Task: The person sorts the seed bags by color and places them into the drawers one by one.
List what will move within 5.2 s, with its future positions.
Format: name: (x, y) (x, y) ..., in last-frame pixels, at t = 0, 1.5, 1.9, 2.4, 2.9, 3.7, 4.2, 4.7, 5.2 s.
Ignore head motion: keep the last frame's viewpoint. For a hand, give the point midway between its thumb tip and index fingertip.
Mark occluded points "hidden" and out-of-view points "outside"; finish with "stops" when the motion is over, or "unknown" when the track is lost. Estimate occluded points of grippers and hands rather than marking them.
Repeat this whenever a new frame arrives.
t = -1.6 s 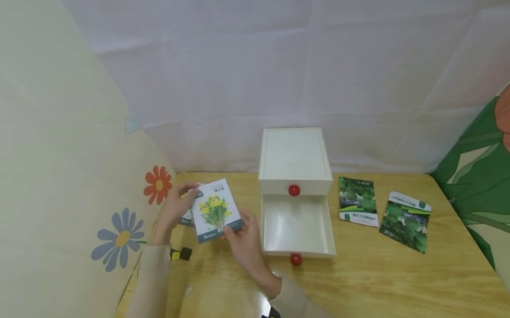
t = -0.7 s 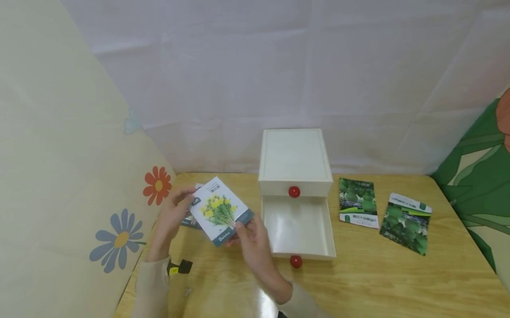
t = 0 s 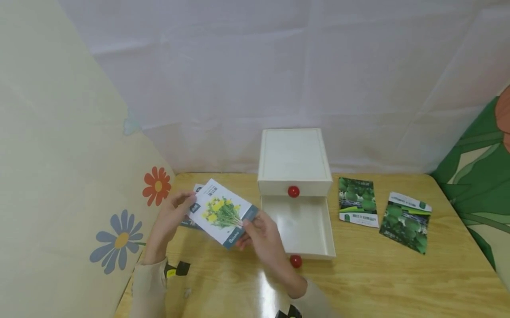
white seed bag with yellow flowers: (223, 213) (243, 218) (251, 220) (258, 221) (267, 223) (278, 223) (284, 221) (290, 221) (293, 219)
left hand: (196, 196) (216, 214) (222, 219) (229, 223) (237, 224) (247, 224) (252, 222) (259, 222) (262, 223)
right hand: (244, 220) (277, 221) (287, 221) (296, 223) (305, 222) (315, 224) (322, 222) (326, 223) (329, 224)

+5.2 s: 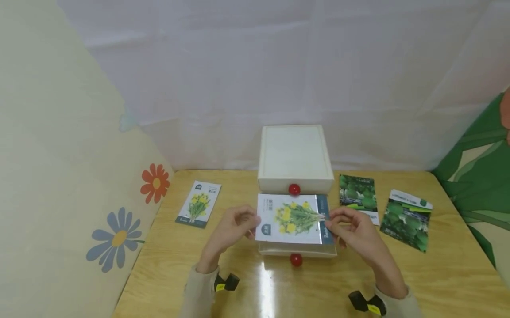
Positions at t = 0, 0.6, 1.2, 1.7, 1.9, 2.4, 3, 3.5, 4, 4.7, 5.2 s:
white seed bag with yellow flowers: (293, 218) (295, 217) (295, 213) (295, 210) (295, 209) (294, 206) (294, 206) (292, 212) stops
left hand: (263, 222) (265, 222) (266, 221) (266, 223) (265, 223) (265, 219) (266, 217) (260, 214) (242, 210) (222, 200) (213, 195)
right hand: (330, 223) (331, 220) (330, 216) (331, 216) (330, 216) (329, 212) (330, 212) (327, 214) (289, 239) (240, 267) (223, 260)

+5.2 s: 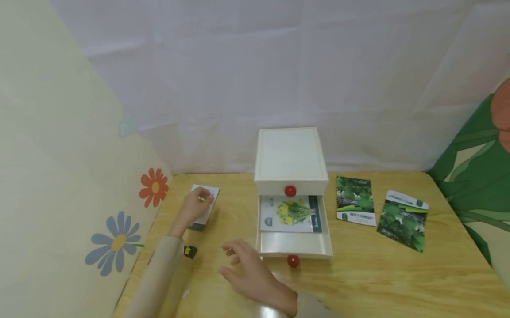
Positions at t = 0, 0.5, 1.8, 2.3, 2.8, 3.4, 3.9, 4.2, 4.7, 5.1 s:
white seed bag with yellow flowers: (201, 206) (198, 208) (200, 207) (199, 208) (198, 211) (196, 214) (193, 212) (192, 210) (193, 212) (197, 213)
left hand: (211, 197) (205, 189) (200, 191) (197, 194) (193, 195) (185, 197) (181, 198) (180, 197) (178, 199) (180, 206)
right hand: (221, 261) (218, 241) (205, 232) (208, 229) (209, 229) (209, 227) (202, 227) (202, 226) (208, 224) (217, 221)

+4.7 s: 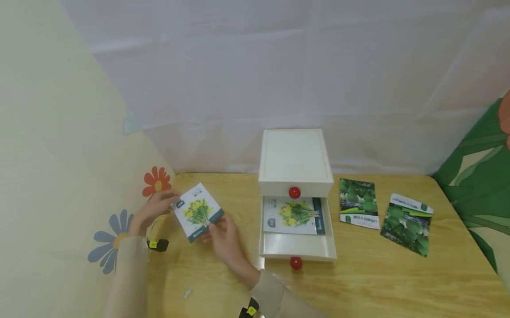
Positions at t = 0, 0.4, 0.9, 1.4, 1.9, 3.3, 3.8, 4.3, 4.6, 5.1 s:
white seed bag with yellow flowers: (198, 212) (203, 212) (207, 215) (217, 214) (224, 218) (257, 225) (273, 223) (280, 224) (285, 224) (291, 224)
left hand: (181, 198) (182, 206) (182, 211) (191, 210) (197, 215) (226, 225) (240, 226) (248, 223) (253, 224) (261, 224)
right hand: (210, 224) (220, 221) (225, 224) (241, 224) (253, 223) (294, 233) (310, 229) (318, 226) (322, 224) (326, 224)

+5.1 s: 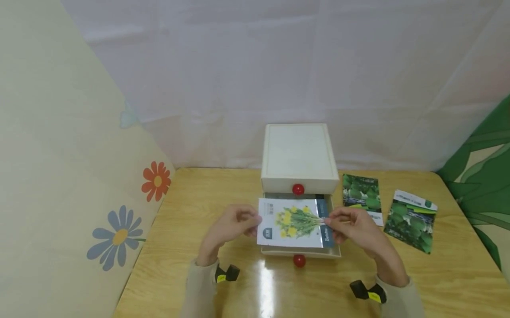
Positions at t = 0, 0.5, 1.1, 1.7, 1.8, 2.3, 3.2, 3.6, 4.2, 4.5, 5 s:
left hand: (263, 222) (268, 222) (270, 223) (268, 223) (268, 222) (263, 201) (267, 165) (271, 171) stops
right hand: (330, 223) (333, 224) (335, 225) (333, 225) (333, 224) (322, 233) (299, 265) (298, 269) (297, 270) (299, 267) (299, 259)

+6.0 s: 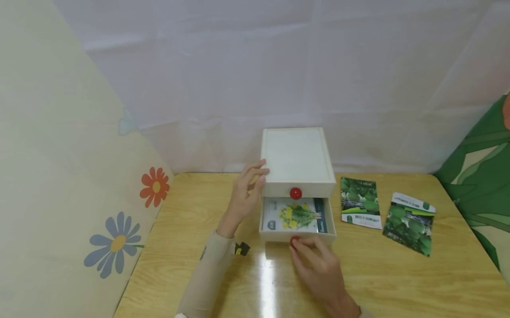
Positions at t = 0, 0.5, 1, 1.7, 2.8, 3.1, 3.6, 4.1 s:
white lower drawer with red knob: (296, 236) (297, 230) (296, 224) (296, 217) (296, 209) stops
right hand: (294, 249) (294, 242) (293, 236) (294, 228) (293, 217) (293, 214) stops

